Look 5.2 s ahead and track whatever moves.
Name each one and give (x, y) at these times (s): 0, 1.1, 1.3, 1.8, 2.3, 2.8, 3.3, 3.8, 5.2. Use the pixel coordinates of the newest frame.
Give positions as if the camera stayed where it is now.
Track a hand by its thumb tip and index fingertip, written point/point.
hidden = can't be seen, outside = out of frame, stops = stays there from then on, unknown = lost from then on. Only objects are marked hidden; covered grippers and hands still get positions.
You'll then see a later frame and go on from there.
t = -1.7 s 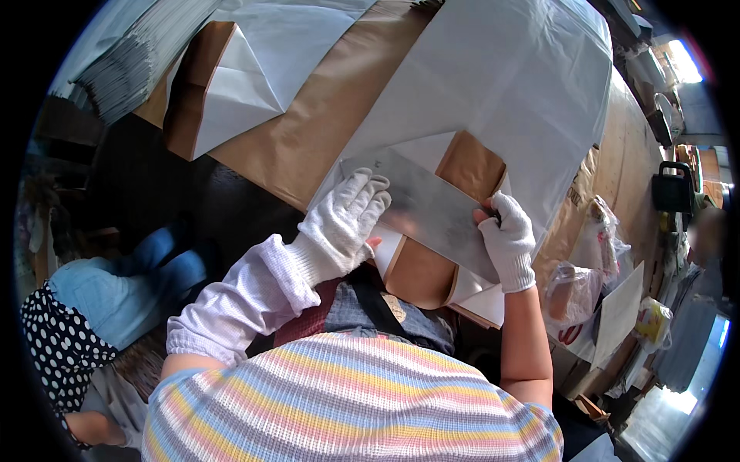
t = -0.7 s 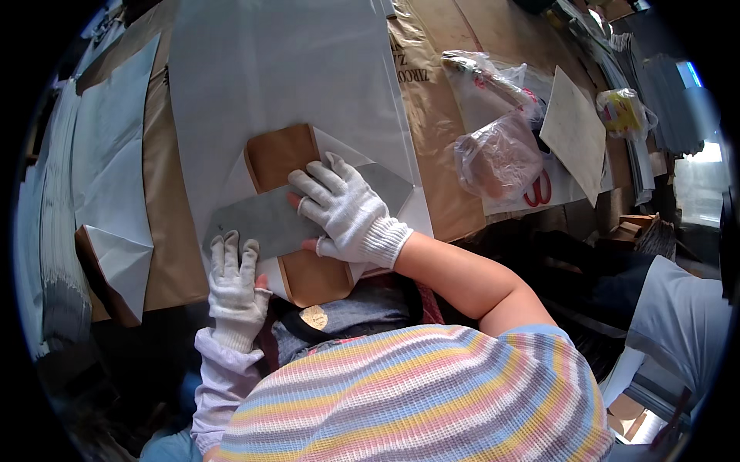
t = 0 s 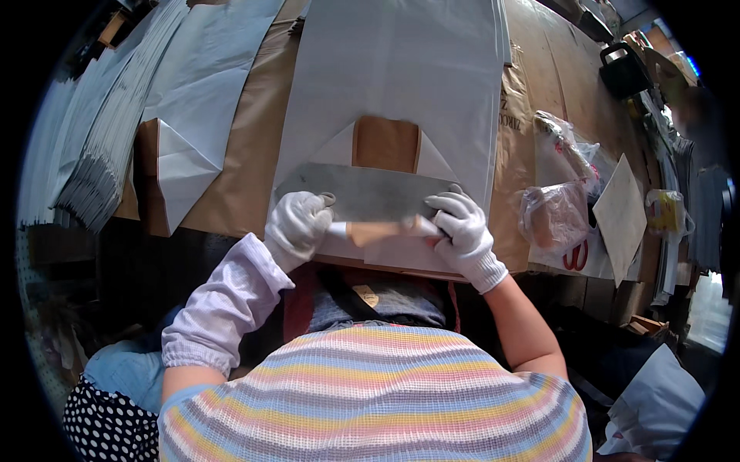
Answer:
flat metal template plate: (372, 194) (383, 191) (371, 199) (444, 102) (440, 94) stops
white paper sack with brown lining: (393, 106) (399, 94) (394, 99) (389, 110) (384, 113) (382, 115) (382, 112) (386, 111) (393, 87)
left hand: (322, 224)/(324, 218) (334, 181)/(334, 151) (308, 174)/(290, 136) (357, 159)/(337, 124) (354, 161)/(342, 137) (345, 163)/(341, 139) (351, 168)/(347, 143) (374, 147)/(385, 139) (379, 157)/(382, 151)
right hand: (435, 234)/(439, 225) (431, 215)/(438, 184) (422, 201)/(443, 178) (460, 179)/(467, 158) (380, 192)/(383, 179) (343, 147)/(333, 162) (340, 149)/(335, 163) (341, 199)/(346, 202) (416, 175)/(410, 151)

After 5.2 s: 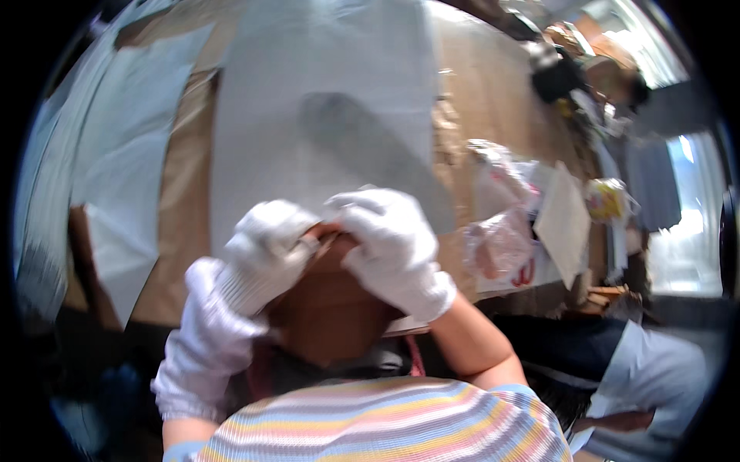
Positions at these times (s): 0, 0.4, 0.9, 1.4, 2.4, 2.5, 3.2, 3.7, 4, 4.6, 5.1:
white paper sack with brown lining: (318, 156) (304, 172) (311, 189) (299, 165) (149, 156) (145, 159) (130, 167) stops
white paper sack with brown lining: hidden hidden hidden hidden (300, 115) (300, 115) (327, 193) (329, 200) (321, 199) (320, 183) (311, 185)
left hand: (313, 235)/(315, 227) (319, 229)/(323, 218) (292, 188)/(289, 178) (230, 266)/(230, 256) (93, 252)/(90, 246) (95, 251)/(89, 242) (249, 254)/(248, 223) (238, 252)/(245, 225) (197, 260)/(221, 237) (227, 252)/(228, 257) (228, 253)/(222, 259)
right hand: (354, 250)/(345, 229) (348, 231)/(343, 219) (357, 223)/(356, 202) (417, 262)/(412, 245) (170, 250)/(159, 227) (175, 255)/(161, 230) (419, 246)/(438, 230) (435, 253)/(435, 236) (417, 265)/(421, 265) (420, 232)/(419, 229) (427, 232)/(426, 218)

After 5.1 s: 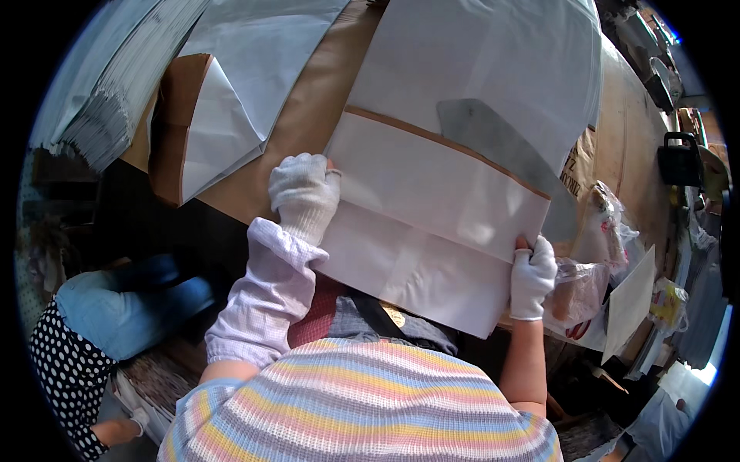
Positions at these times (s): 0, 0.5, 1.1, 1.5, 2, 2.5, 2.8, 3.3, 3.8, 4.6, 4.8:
white paper sack with brown lining: (451, 144) (455, 148) (463, 152) (475, 174) (486, 187) (475, 183) (499, 201) (472, 189) (475, 190) (452, 197) (464, 196)
left hand: (332, 168)/(322, 172) (394, 185)/(420, 143) (406, 187)/(431, 123) (384, 236)/(422, 176) (418, 130)/(437, 124) (376, 194)/(407, 176) (386, 198)/(414, 177) (426, 225)/(440, 197) (441, 158)/(431, 149) (380, 271)/(387, 255) (391, 291)/(402, 269)
right hand: (526, 244)/(532, 231) (440, 221)/(461, 180) (496, 238)/(528, 204) (462, 284)/(491, 254) (416, 337)/(434, 290) (577, 346)/(569, 296) (525, 295)/(552, 290) (459, 258)/(470, 232) (415, 308)/(426, 293) (578, 366)/(561, 294) (544, 295)/(520, 246)

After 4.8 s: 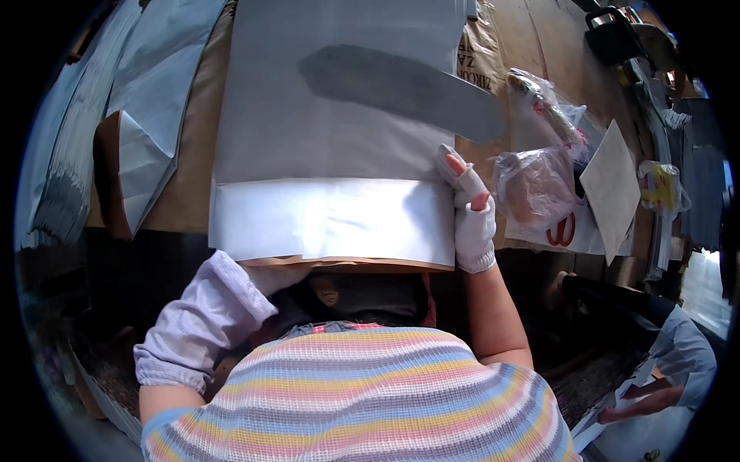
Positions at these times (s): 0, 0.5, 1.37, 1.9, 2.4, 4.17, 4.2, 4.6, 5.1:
flat metal template plate: (405, 88) (405, 88) (405, 88) (405, 88) (405, 88) (321, 180) (323, 180) (334, 177) (330, 180)
white paper sack with brown lining: (338, 125) (351, 110) (330, 98) (327, 97) (314, 88) (317, 80) (319, 80) (346, 77) (346, 82)
left hand: (320, 250)/(327, 225) (375, 228)/(379, 199) (196, 164)/(236, 137) (248, 206)/(258, 154) (280, 196)/(262, 145) (286, 230)/(273, 188) (285, 230)/(272, 188) (274, 229)/(272, 185) (271, 241)/(279, 188)
right hand: (482, 195)/(442, 159) (406, 199)/(414, 143) (361, 170)/(370, 124) (301, 213)/(296, 194) (323, 162)/(327, 151) (384, 152)/(390, 145) (383, 152)/(389, 144) (338, 212)/(338, 161) (347, 203)/(348, 165)

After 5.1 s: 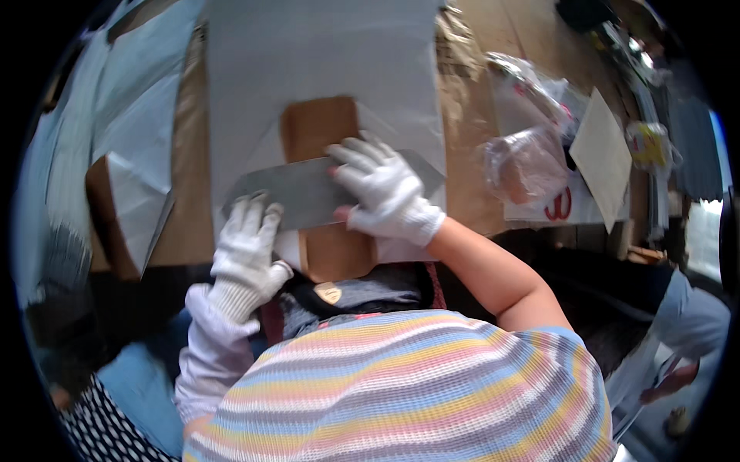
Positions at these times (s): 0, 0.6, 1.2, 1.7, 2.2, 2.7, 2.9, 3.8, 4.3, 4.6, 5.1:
flat metal template plate: (324, 192) (325, 163) (314, 193) (314, 190) (389, 83) stops
white paper sack with brown lining: (324, 92) (314, 89) (320, 100) (315, 85) (310, 94) (304, 97) (303, 99) (295, 93) (308, 94) (310, 102) (246, 64)
left hand: (275, 259)/(275, 207) (283, 212)/(269, 189) (301, 228)/(307, 177) (241, 184)/(220, 152) (288, 159)/(257, 125) (283, 161)/(260, 129) (274, 157)/(258, 129) (315, 131)/(314, 125) (322, 111)/(317, 114) (264, 107)/(267, 100) (163, 167)/(170, 160)
right hand: (344, 211)/(338, 173) (391, 198)/(402, 168) (385, 212)/(376, 179) (384, 166)/(390, 145) (389, 135)/(381, 119) (277, 145)/(273, 154) (277, 148)/(274, 154) (296, 235)/(290, 218) (349, 173)/(343, 163) (370, 105)/(371, 81) (407, 178)/(400, 171)

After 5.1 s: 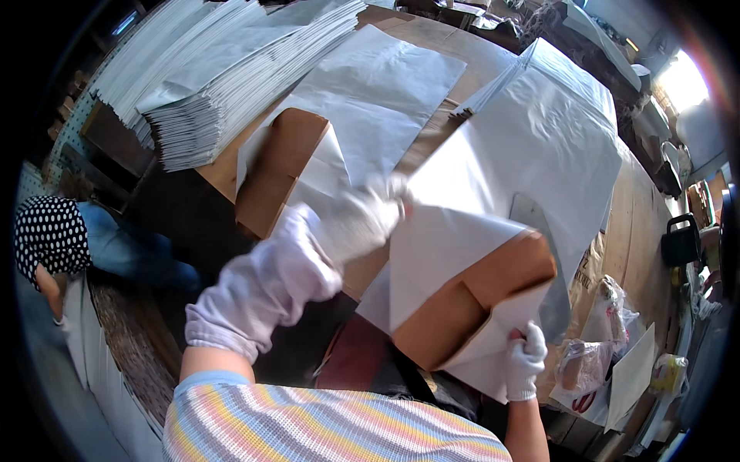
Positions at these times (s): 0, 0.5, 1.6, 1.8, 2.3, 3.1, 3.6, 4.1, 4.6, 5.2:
white paper sack with brown lining: (497, 191) (361, 132) (376, 127) stops
white paper sack with brown lining: hidden (521, 195) (495, 261) (496, 263) (492, 264) (497, 260) (501, 248) (498, 244) (499, 248) (497, 252)
left hand: (400, 203)/(409, 204) (264, 140)/(258, 141) (418, 252)/(436, 231) (413, 248)/(432, 233) (407, 245)/(428, 237) (391, 274)/(398, 268) (404, 240)/(396, 242) (409, 231)/(395, 234) (488, 315)/(511, 278) (417, 278)/(448, 232)
right hand: (517, 337)/(517, 331) (368, 189)/(371, 167) (530, 339)/(541, 341) (545, 348)/(546, 336) (537, 344)/(539, 341) (527, 352)/(529, 348) (539, 333)/(539, 340) (543, 328)/(555, 320) (492, 307)/(515, 278) (505, 317)/(536, 288)

